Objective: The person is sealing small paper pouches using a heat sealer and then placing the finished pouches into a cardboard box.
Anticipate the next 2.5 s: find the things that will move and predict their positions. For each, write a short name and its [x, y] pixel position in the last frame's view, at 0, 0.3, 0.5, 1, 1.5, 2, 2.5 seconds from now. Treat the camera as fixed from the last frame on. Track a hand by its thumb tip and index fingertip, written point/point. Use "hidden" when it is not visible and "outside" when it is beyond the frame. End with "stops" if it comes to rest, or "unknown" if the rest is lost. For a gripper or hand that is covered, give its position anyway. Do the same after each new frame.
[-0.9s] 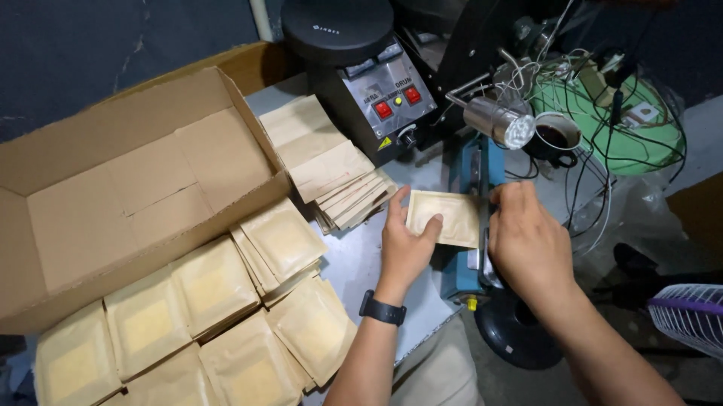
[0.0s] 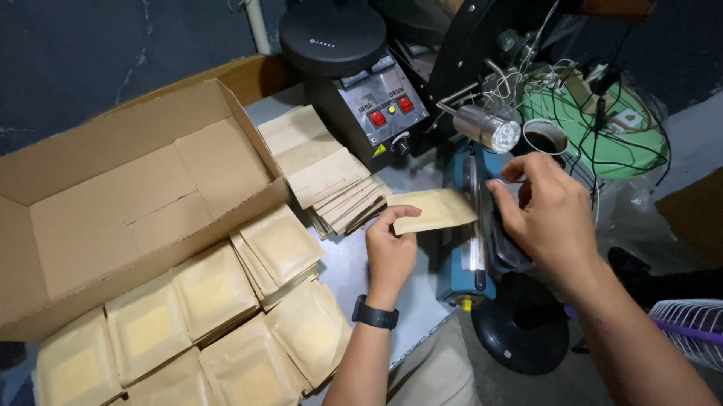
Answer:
small tan paper pouch: [432, 211] [436, 216] [443, 221] [439, 219] stops
heat sealer lever arm: [497, 214] [493, 217] [492, 218] [480, 216] stops
left hand: [404, 238]/[419, 216] [424, 225]/[422, 220] [433, 230]/[431, 220] [434, 231]/[429, 216] [431, 229]/[422, 206] [429, 227]/[401, 186] [428, 226]/[405, 186]
right hand: [492, 186]/[509, 178] [486, 194]/[499, 187] [483, 197]/[495, 189] [482, 206]/[489, 199] [484, 209]/[485, 204] [488, 214]/[491, 205] [492, 224]/[486, 204]

